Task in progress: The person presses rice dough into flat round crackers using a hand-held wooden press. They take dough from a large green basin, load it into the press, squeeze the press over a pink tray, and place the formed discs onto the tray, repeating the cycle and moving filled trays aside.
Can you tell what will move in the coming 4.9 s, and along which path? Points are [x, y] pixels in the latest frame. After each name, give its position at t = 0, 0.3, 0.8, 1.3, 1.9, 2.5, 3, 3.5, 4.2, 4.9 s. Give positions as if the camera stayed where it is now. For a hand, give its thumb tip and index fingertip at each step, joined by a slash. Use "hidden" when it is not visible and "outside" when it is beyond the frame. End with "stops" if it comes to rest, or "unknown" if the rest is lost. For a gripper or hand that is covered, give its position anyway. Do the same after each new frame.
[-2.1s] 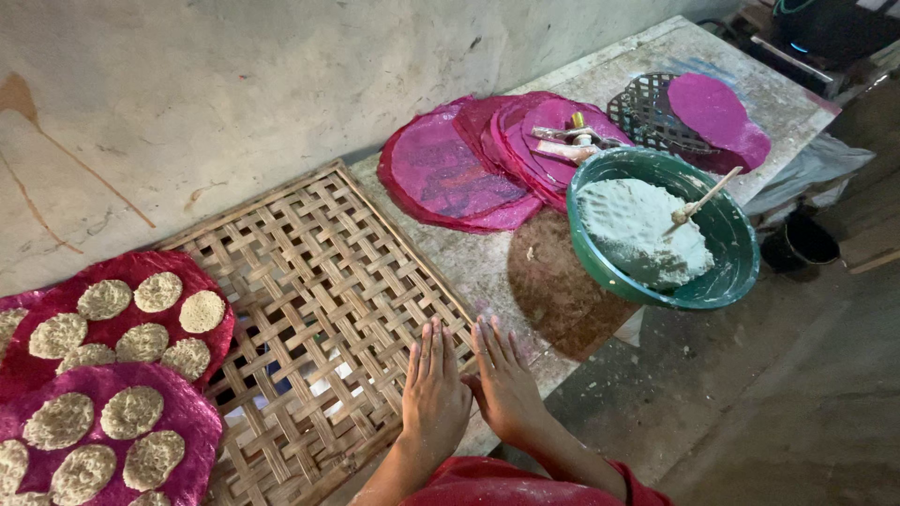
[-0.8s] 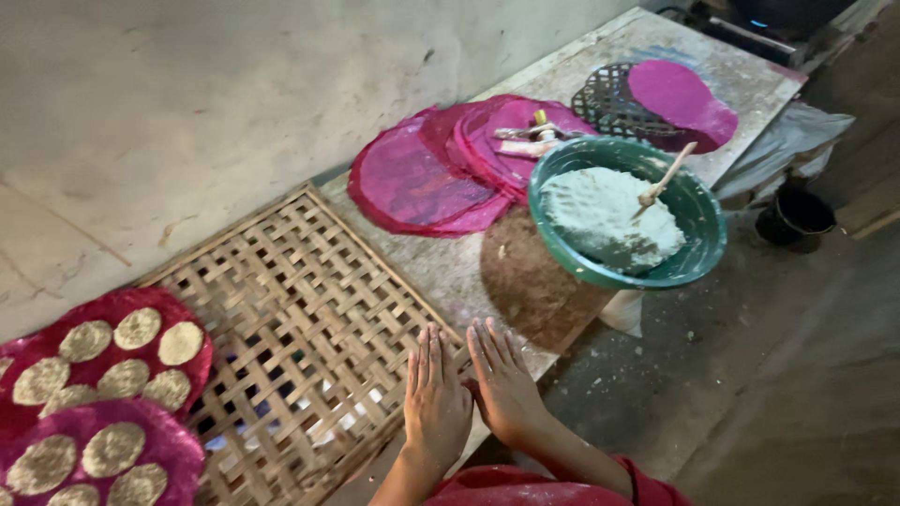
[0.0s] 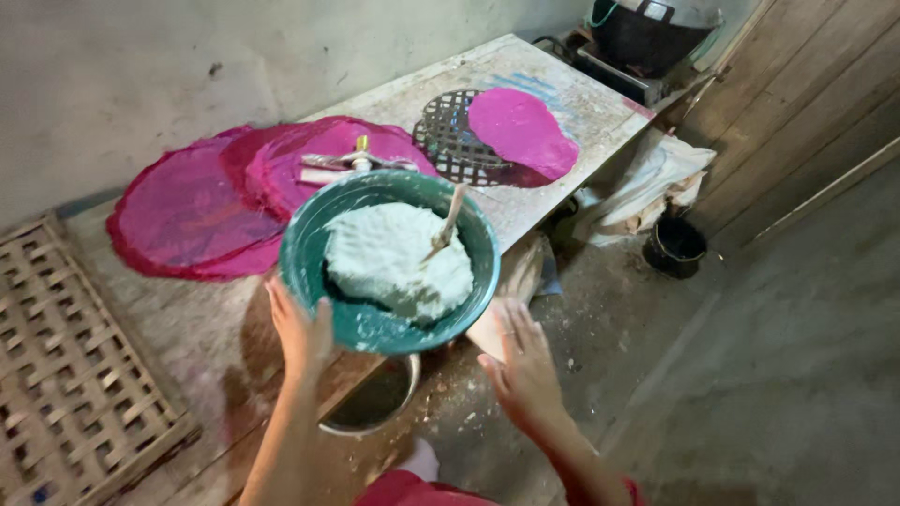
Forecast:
green plastic basin of dough: [390, 261] [380, 279] [385, 278] [390, 278] [417, 244] [417, 244] [417, 244] [388, 284] [395, 231] [395, 231]
wooden dough press with brass barrel: [357, 166] [357, 166] [357, 166] [357, 166] [357, 166] [357, 166] [357, 166] [357, 139] [545, 77] [552, 86]
round pink mesh sheet: [520, 132] [520, 132] [523, 125] [469, 101] [484, 129] [469, 147] [493, 130] stops
dark round woven tray: [468, 138] [468, 138] [468, 138] [468, 138] [488, 137] [474, 151] [501, 131] stops
white plastic ring mould: hidden hidden [396, 179] [396, 179] [396, 179] [396, 179] [396, 179] [396, 179] [402, 152] [419, 162]
left hand: [327, 295]/[270, 268] [296, 304]/[264, 277] unknown
right hand: [484, 355]/[502, 308] [520, 247]/[532, 216] [538, 157]/[532, 144] [481, 143]/[468, 137] [520, 79]/[503, 90] [481, 108]/[473, 113] [429, 155]/[409, 121] [394, 157]/[376, 146] [583, 108]/[551, 99] [580, 118]/[557, 103]

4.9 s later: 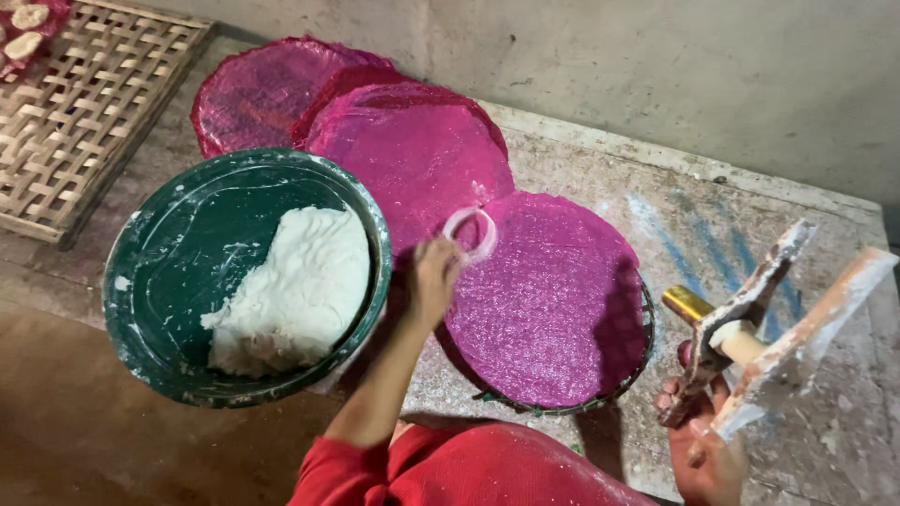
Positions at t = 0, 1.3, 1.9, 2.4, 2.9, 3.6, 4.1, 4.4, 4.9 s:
wooden dough press with brass barrel: [734, 337] [560, 366] [532, 321] [554, 308] [550, 315] [556, 302] [686, 322] [694, 320] [673, 322]
white plastic ring mould: [470, 235] [519, 338] [519, 338] [519, 338] [519, 338] [519, 338] [518, 314] [493, 275] [511, 320]
left hand: [468, 263]/[468, 255] [461, 257]/[528, 225] [444, 240]/[455, 248] [470, 225]/[481, 236] [466, 238]/[479, 245] [470, 244]/[501, 238] [512, 350]/[501, 269] [473, 295]/[440, 245] [507, 349]/[510, 341]
right hand: [693, 425]/[708, 363] [631, 390]/[593, 425] [581, 341]/[590, 382] [592, 333]/[594, 346] [594, 333]/[600, 361] [607, 342]/[595, 327] [734, 387]/[663, 367] [739, 390]/[666, 367] [718, 382]/[649, 369]

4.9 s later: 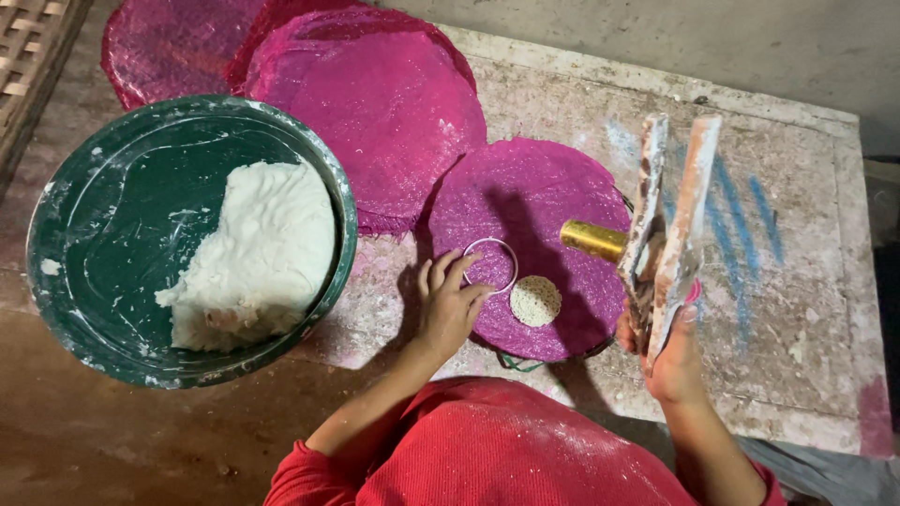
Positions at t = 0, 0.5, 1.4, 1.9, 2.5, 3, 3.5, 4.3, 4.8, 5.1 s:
wooden dough press with brass barrel: [652, 253] [523, 247] [492, 233] [533, 223] [414, 441] [199, 286] [140, 273] [36, 279] [32, 281] [35, 274]
flat wooden spatula: [228, 318] [228, 318] [228, 318] [228, 318] [228, 318] [228, 318] [228, 318] [280, 278] [257, 272] [284, 287]
left hand: [486, 295]/[490, 287] [429, 168]/[448, 182] [412, 167]/[418, 185] [518, 245]/[526, 228] [380, 388]/[389, 371] [217, 341]/[248, 301] [179, 312]/[167, 278] [86, 271]/[30, 265] [82, 264]/outside [90, 261]/outside
right hand: [697, 309]/[629, 302] [577, 255]/[580, 292] [539, 246]/[546, 260] [600, 278]/[611, 242] [530, 445]/[527, 399] [258, 194]/[201, 189] [228, 234]/[114, 284] [317, 247]/[326, 246] [277, 268]/[271, 270] [324, 273]/[322, 270]

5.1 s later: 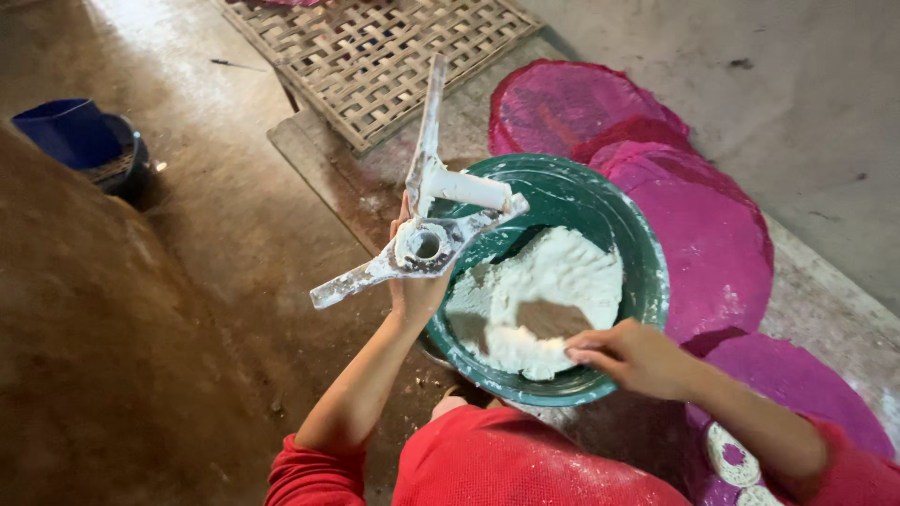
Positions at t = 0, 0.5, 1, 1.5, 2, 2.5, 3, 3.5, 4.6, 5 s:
wooden dough press with brass barrel: [427, 232] [524, 297] [522, 303] [494, 238] [499, 218] [526, 280] [516, 272] [485, 236] [574, 267] [740, 439]
flat wooden spatula: [551, 347] [612, 312] [553, 319] [545, 297] [544, 280] [549, 296] [582, 276] [564, 239] [519, 285] [506, 298]
left hand: [458, 244]/[424, 210] [525, 308]/[542, 269] [536, 335]/[546, 280] [499, 261]/[498, 223] [504, 239]/[491, 183] [544, 304]/[545, 247] [542, 293]/[547, 242] [503, 258]/[498, 210] [537, 317]/[557, 287] [698, 457]/[706, 413]
right hand: [585, 357]/[574, 349] [642, 314]/[641, 306] [582, 351]/[568, 327] [570, 319]/[562, 279] [563, 313]/[556, 282] [576, 320]/[569, 308] [632, 291]/[623, 282] [606, 277]/[592, 255] [689, 305]/[677, 229] outside

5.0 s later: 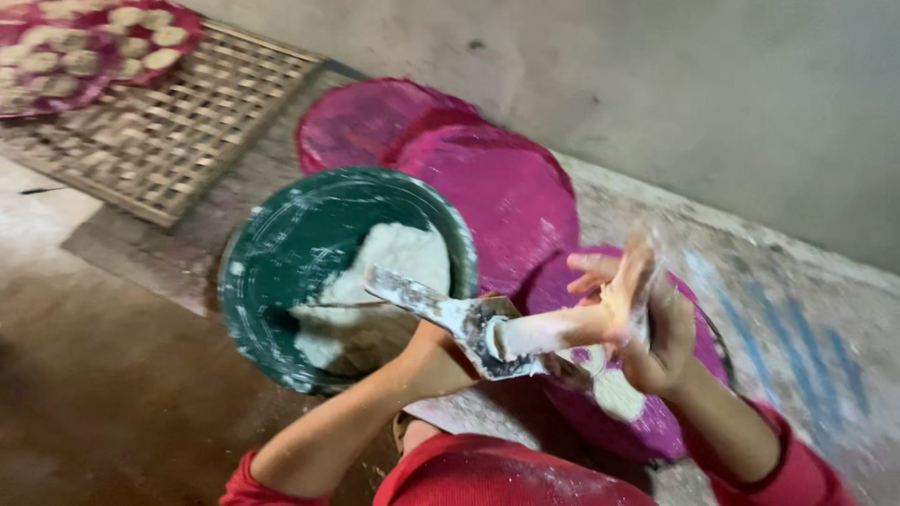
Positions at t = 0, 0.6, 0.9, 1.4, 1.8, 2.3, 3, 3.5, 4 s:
wooden dough press with brass barrel: [517, 335] [663, 340] [656, 372] [621, 342] [636, 340] [673, 345] [738, 371] [775, 385] [679, 365]
white plastic ring mould: [579, 351] [579, 351] [579, 351] [579, 351] [579, 351] [581, 350] [585, 338] stops
left hand: [512, 366]/[508, 328] [647, 381]/[671, 336] [568, 258]/[628, 245] [548, 244]/[567, 257] [563, 244]/[603, 260] [557, 368]/[570, 314] [575, 375]/[568, 297] [558, 356]/[560, 313] [589, 317]/[585, 288]
right hand: [610, 328]/[602, 264] [764, 413]/[698, 383] [722, 408]/[670, 437] [675, 377]/[661, 428] [693, 377]/[668, 418] [745, 396]/[677, 390] [802, 445]/[697, 404] [825, 468]/[724, 408] [742, 422]/[676, 415]

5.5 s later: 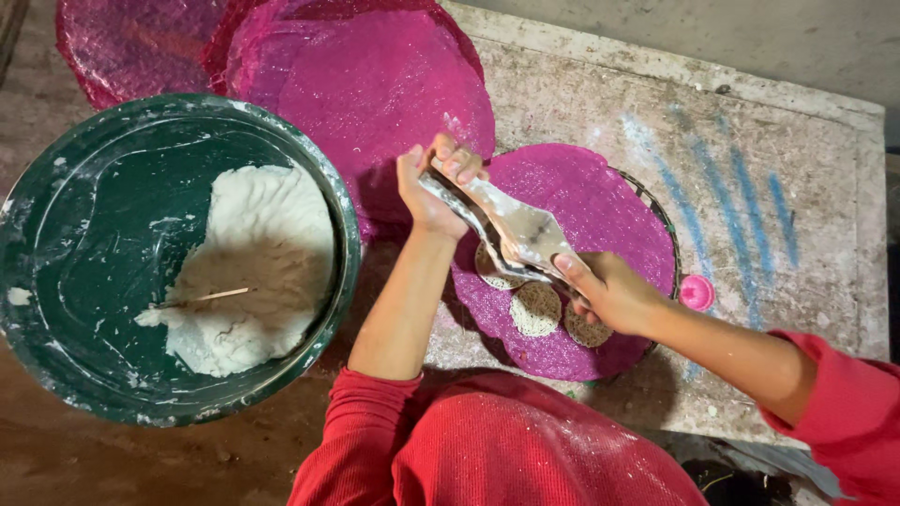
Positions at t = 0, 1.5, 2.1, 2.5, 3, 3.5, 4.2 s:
wooden dough press with brass barrel: [517, 236] [600, 265] [565, 294] [401, 229] [182, 145] [227, 168] [252, 449]
left hand: [419, 147]/[440, 163] [573, 212]/[581, 160] [586, 232]/[582, 176] [296, 103]/[312, 93] outside [73, 164]/[140, 159] [242, 455]/[286, 389]
right hand: [565, 258]/[569, 290] [619, 301]/[588, 360] [579, 319]/[564, 387] [490, 220]/[462, 259] [255, 154]/[313, 136] [286, 188]/[326, 185] [287, 464]/[278, 373]

